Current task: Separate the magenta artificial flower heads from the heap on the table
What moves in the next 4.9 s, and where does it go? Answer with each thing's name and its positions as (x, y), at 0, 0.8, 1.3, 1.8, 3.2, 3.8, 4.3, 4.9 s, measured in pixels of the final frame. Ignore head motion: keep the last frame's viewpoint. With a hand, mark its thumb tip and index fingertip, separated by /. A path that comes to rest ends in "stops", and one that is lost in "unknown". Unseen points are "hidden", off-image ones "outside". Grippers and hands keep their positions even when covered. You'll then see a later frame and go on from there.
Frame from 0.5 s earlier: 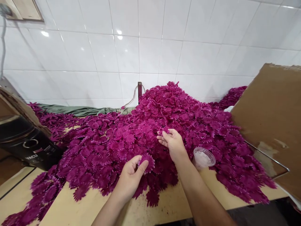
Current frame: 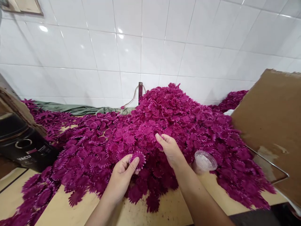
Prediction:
stack of magenta flower heads: (138, 159) (124, 138) (146, 144) (127, 139) (138, 147) (145, 145) (143, 146) (141, 140)
left hand: (141, 158)/(140, 165) (127, 137)/(128, 136) (146, 146)/(149, 145) (129, 137)/(131, 136) (141, 148)/(139, 150) (145, 146)/(145, 144) (144, 147)/(141, 150) (138, 141)/(138, 141)
right hand: (155, 135)/(162, 143) (150, 139)/(154, 140) (147, 131)/(151, 142) (153, 134)/(154, 133) (154, 129)/(159, 128) (146, 136)/(149, 143) (147, 137)/(150, 141) (150, 129)/(154, 142)

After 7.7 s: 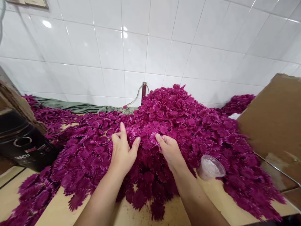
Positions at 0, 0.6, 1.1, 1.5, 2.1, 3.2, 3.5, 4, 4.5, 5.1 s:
stack of magenta flower heads: hidden (138, 140) (149, 150) (139, 142) (149, 148) (149, 145) (151, 149) (147, 149) (148, 148) (144, 148)
left hand: (138, 139)/(122, 123) (140, 138)/(139, 143) (154, 147)/(156, 149) (138, 136)/(135, 147) (151, 147)/(149, 152) (151, 143)/(147, 146) (154, 146)/(150, 147) (152, 146)/(146, 154) (151, 146)/(147, 152) (149, 146)/(143, 154)
right hand: (155, 135)/(161, 146) (157, 138)/(157, 147) (152, 139)/(157, 150) (161, 136)/(164, 134) (152, 143)/(156, 151) (152, 148)/(154, 148) (152, 148)/(155, 150) (155, 152)/(156, 148) (147, 152)/(152, 147) (145, 152)/(146, 145)

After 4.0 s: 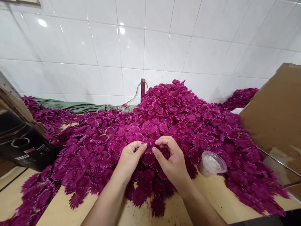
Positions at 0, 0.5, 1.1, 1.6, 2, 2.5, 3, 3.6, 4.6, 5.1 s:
stack of magenta flower heads: (145, 147) (146, 145) (143, 145) (140, 146) (118, 138) (135, 138) (137, 140) (130, 142) (135, 142) (129, 143)
left hand: (151, 144)/(145, 152) (150, 143)/(146, 149) (148, 143)/(142, 152) (144, 142)/(137, 153) (123, 133)/(122, 142) (136, 137)/(134, 135) (139, 141)/(139, 138) (133, 138)/(133, 135) (135, 140)/(138, 142) (132, 140)/(130, 147)
right hand: (154, 149)/(155, 146) (146, 149)/(151, 144) (144, 149)/(145, 143) (140, 145)/(142, 146) (167, 117)/(167, 115) (143, 135)/(142, 132) (143, 137)/(140, 137) (131, 144)/(132, 143) (140, 139)/(140, 138) (135, 142)/(136, 139)

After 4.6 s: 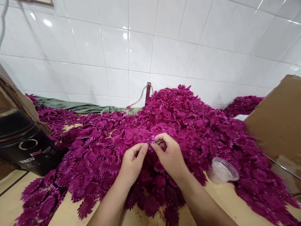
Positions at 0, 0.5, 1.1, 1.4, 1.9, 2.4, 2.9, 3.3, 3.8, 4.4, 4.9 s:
stack of magenta flower heads: (148, 146) (142, 148) (146, 149) (147, 150) (149, 150) (145, 150) (151, 148) (152, 149) (152, 149) (146, 147) (145, 150)
magenta flower head: hidden hidden hidden hidden hidden hidden (159, 137) (167, 134) hidden hidden hidden
left hand: (149, 145)/(151, 146) (147, 145)/(143, 152) (150, 146)/(149, 151) (149, 145)/(142, 156) (152, 148)/(147, 154) (149, 146)/(146, 153) (153, 148)/(148, 155) (155, 149)/(151, 151) (150, 147)/(142, 158) (150, 146)/(146, 149) (147, 145)/(143, 155)
right hand: (154, 143)/(154, 142) (150, 146)/(149, 143) (170, 127)/(172, 123) (150, 146)/(149, 144) (170, 127)/(171, 129) (146, 151)/(146, 150) (159, 135)/(159, 139) (167, 131)/(170, 133) (150, 150)/(149, 146) (175, 124)/(176, 125) (146, 150)/(145, 152)

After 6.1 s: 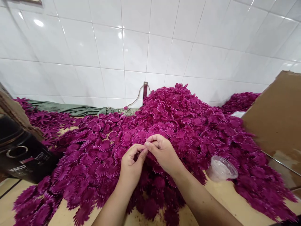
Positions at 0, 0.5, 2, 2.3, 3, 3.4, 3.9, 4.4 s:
small clear plastic cup: (222, 169) (222, 169) (222, 169) (222, 169) (222, 169) (222, 169) (228, 169) (231, 170)
left hand: (146, 149)/(147, 150) (136, 142)/(133, 151) unknown
right hand: (145, 144)/(147, 144) (171, 127)/(170, 121) (197, 191)/(192, 192) (189, 171)/(189, 162) (225, 171)/(229, 174) (221, 164)/(221, 165) (236, 158)/(234, 160) (223, 163)/(221, 162)

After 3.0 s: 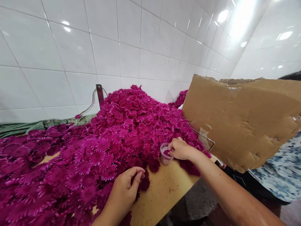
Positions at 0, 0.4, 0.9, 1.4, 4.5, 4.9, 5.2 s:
left hand: (142, 172)/(145, 174) (142, 172)/(147, 171) (179, 164)/(174, 155) (170, 159)/(169, 161) (125, 140)/(125, 130) unknown
right hand: (170, 153)/(171, 155) (168, 149)/(168, 150) (175, 141)/(174, 143) (169, 148)/(168, 148) (130, 136)/(107, 125) (138, 132)/(119, 131) (137, 122)/(121, 126)

